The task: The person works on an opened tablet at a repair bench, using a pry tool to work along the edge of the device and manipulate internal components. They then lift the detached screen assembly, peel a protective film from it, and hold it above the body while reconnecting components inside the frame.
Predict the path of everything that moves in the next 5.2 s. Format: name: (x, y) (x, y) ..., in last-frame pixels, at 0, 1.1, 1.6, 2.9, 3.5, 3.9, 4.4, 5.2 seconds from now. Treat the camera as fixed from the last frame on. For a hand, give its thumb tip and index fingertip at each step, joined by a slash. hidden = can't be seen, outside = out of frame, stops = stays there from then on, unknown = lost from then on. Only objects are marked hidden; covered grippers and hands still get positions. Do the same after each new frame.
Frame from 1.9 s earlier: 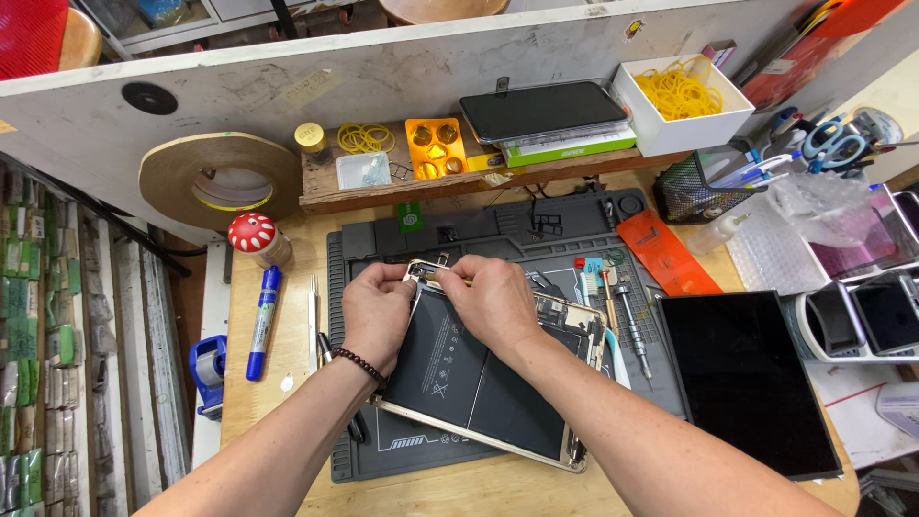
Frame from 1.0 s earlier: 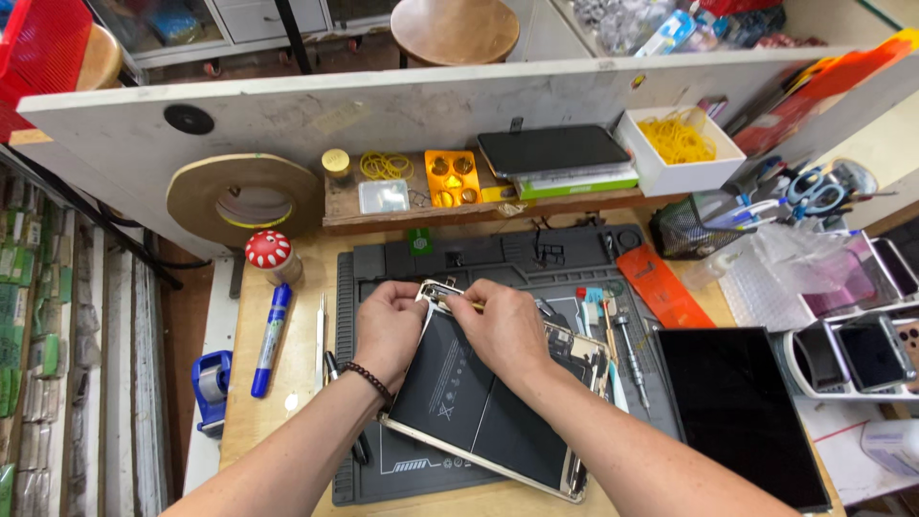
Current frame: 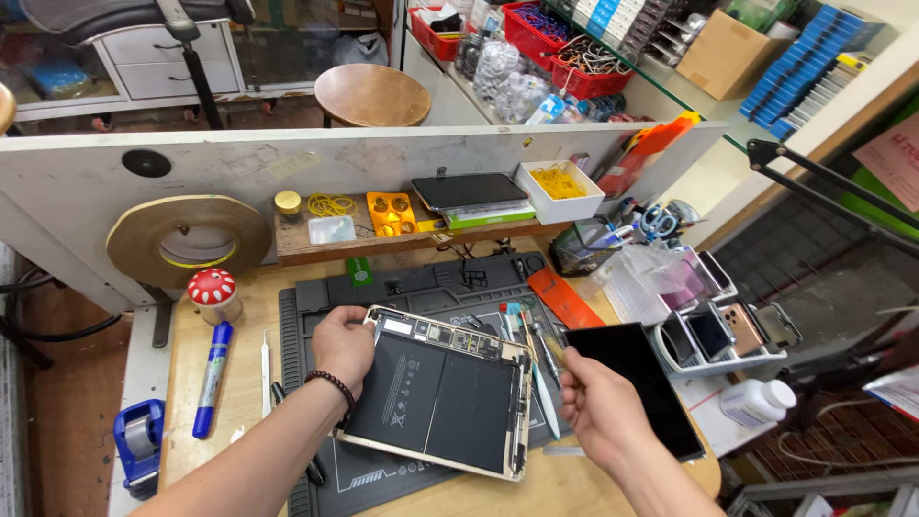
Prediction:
opened gold tablet body with black battery: (437, 392) (420, 413) (418, 434) (436, 389) (438, 392) (438, 392) (436, 381) (433, 377)
thin pry tool with yellowish handle: (557, 352) (537, 298) (525, 288) stops
left hand: (374, 325)/(369, 318) (370, 324)/(368, 315) (385, 327)/(382, 319) (352, 361)/(357, 363) (364, 354)/(362, 353) (361, 346)/(361, 347) (347, 373)/(346, 368) (351, 385)/(343, 392)
right hand: (570, 350)/(563, 366) (535, 320)/(539, 321) (526, 310)/(536, 309) (522, 392)/(520, 389) (520, 403)/(516, 401) (516, 406)/(511, 403) (532, 360)/(532, 352) (526, 361)/(529, 347)

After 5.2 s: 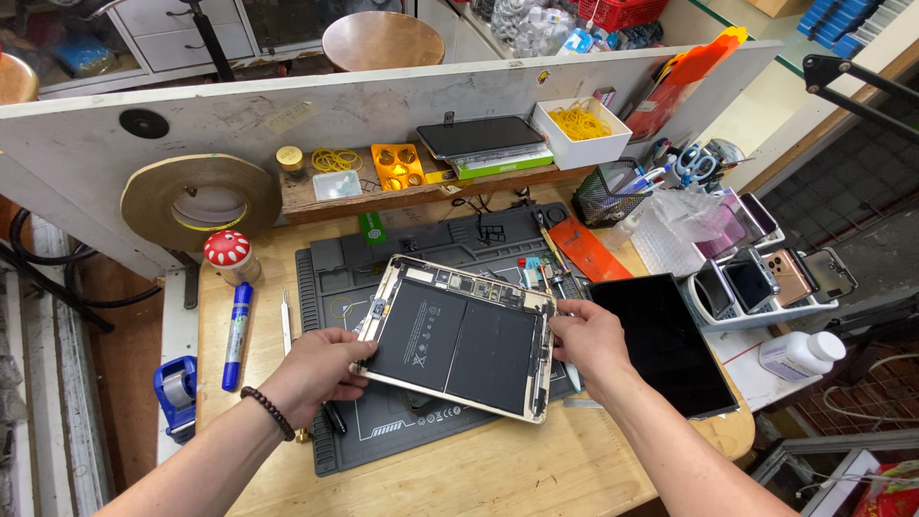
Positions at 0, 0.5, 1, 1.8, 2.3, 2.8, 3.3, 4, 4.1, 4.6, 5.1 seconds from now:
opened gold tablet body with black battery: (457, 339) (454, 341) (452, 344) (447, 351) (446, 352) (445, 354) (449, 351) (450, 351) (449, 351) (474, 349) (474, 349)
left hand: (374, 348)/(368, 354) (389, 357)/(374, 335) (384, 370)/(367, 341) (375, 379)/(361, 355) (372, 379)/(358, 356) (399, 344)/(392, 313) (489, 342)/(502, 321) (488, 342)/(497, 326) (490, 343)/(497, 327) (476, 320)/(476, 315) (572, 343)/(571, 351)
right hand: (552, 322)/(556, 307) (531, 304)/(535, 305) (531, 300)/(526, 294) (523, 326)/(514, 309) (522, 323)/(512, 316) (529, 324)/(529, 291) (527, 324)/(528, 290) (526, 324)/(527, 288) (524, 326)/(526, 289) (544, 298)/(543, 299) (590, 364)/(580, 378)

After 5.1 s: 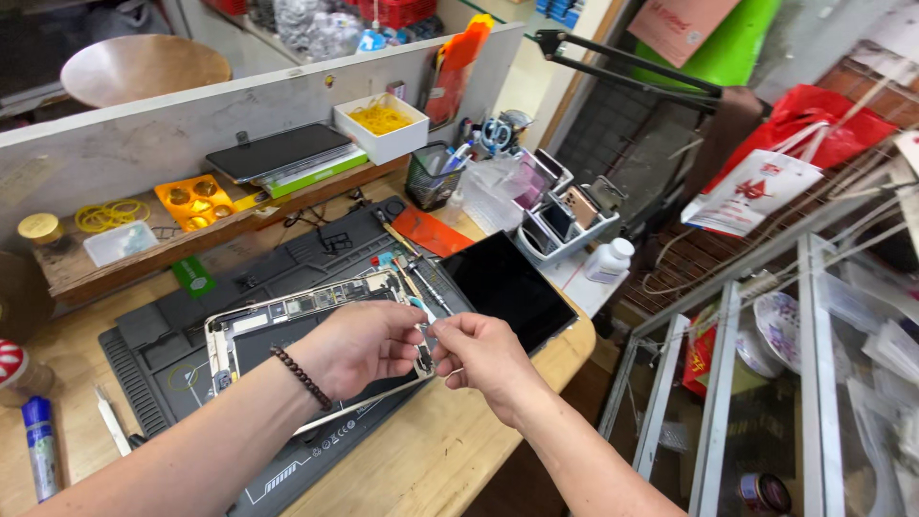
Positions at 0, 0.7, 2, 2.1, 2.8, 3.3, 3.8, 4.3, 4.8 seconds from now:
tablet touchscreen glass panel: hidden hidden outside outside outside (639, 302) (430, 199) (288, 268) (247, 245)
left hand: (418, 314)/(420, 320) (554, 350)/(558, 364) outside outside outside (570, 289)/(574, 281) (361, 219)/(368, 213) (80, 239)/(204, 252) (110, 334)/(99, 239)
right hand: (436, 324)/(433, 340) (608, 357)/(562, 368) outside outside outside (779, 319)/(736, 315) (516, 224)/(502, 220) (407, 250)/(389, 230) (337, 192)/(328, 183)

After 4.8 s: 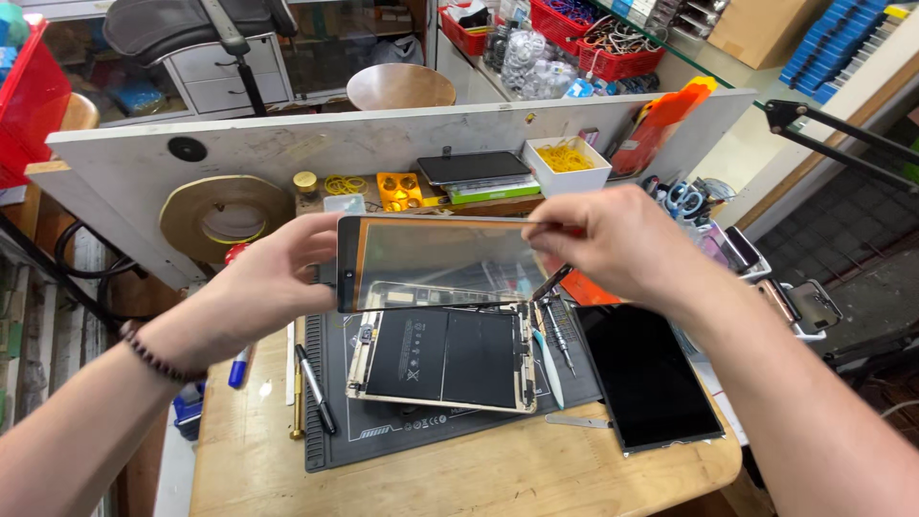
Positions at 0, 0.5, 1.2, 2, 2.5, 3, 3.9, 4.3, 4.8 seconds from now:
opened gold tablet body with black battery: (445, 349) (445, 349) (453, 364) (455, 389) stops
tablet touchscreen glass panel: (448, 264) (442, 239) (391, 233) (422, 262) (419, 262) (413, 262) stops
left hand: (339, 299)/(356, 227) (372, 250)/(391, 247) (329, 256)/(349, 246) (366, 271)/(383, 265) (361, 276)/(380, 268) (359, 277)/(378, 268) (355, 275)/(374, 266) stops
right hand: (537, 243)/(532, 232) (534, 162)/(537, 129) (541, 377)/(539, 345) (513, 325)/(518, 307) (508, 313)/(510, 323) (503, 320)/(512, 294) (502, 313)/(514, 311) (503, 311)/(515, 305) (510, 304)/(520, 297)

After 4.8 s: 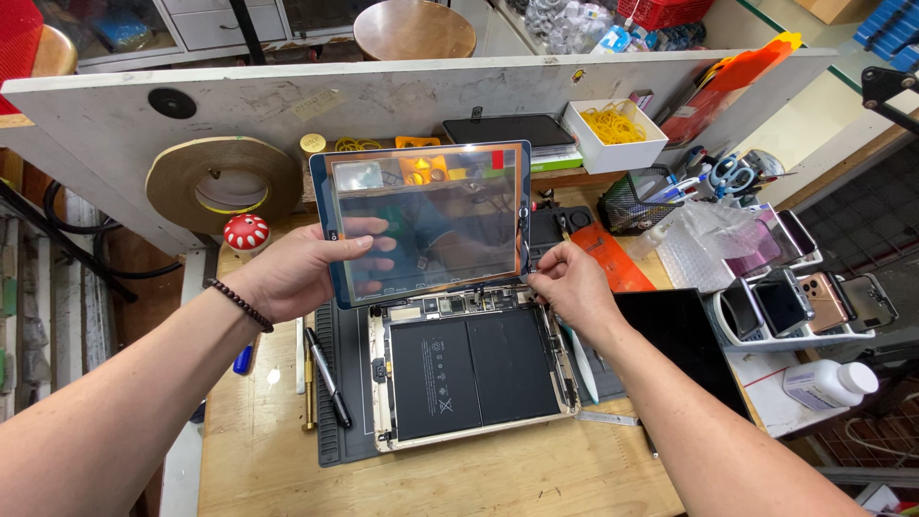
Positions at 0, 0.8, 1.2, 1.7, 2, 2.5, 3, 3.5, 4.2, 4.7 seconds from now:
tablet touchscreen glass panel: (425, 224) (432, 227) (434, 230) (435, 231) (432, 232) (436, 231) (459, 240) (448, 221) stops
left hand: (365, 239)/(385, 228) (374, 240)/(393, 231) (377, 242)/(394, 232) (378, 243)/(395, 232) (374, 243)/(393, 233) (380, 243)/(398, 232) (401, 249)/(418, 238) (389, 233)/(407, 221) stops
right hand: (529, 277)/(541, 270) (537, 288)/(549, 274) (536, 289)/(548, 276) (535, 290)/(546, 276) (530, 287)/(539, 277) (539, 292)/(541, 278) (565, 308)/(565, 296) (548, 294)/(549, 284) (539, 291)/(548, 285) (538, 292)/(546, 286)

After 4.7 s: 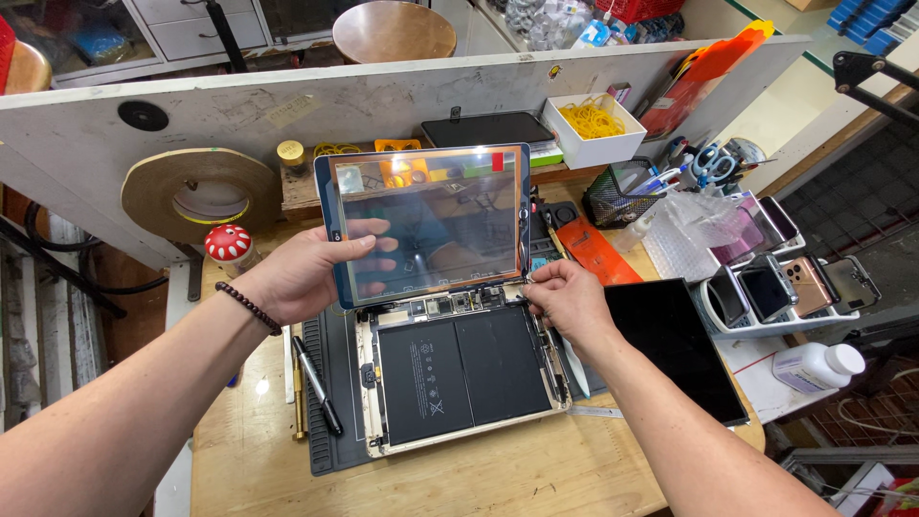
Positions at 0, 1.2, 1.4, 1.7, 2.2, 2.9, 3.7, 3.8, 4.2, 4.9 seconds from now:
tablet touchscreen glass panel: (427, 225) (390, 216) (390, 216) (391, 218) (397, 220) (438, 223) stops
left hand: (368, 239)/(385, 229) (327, 235)/(349, 222) (327, 234)/(349, 222) (328, 236)/(350, 223) (336, 240)/(357, 225) (377, 236)/(395, 224) stops
right hand: (523, 288)/(531, 282) (516, 300)/(518, 298) (517, 294)/(521, 292) (514, 295)/(520, 290) (514, 295)/(518, 301) (522, 295)/(530, 299) stops

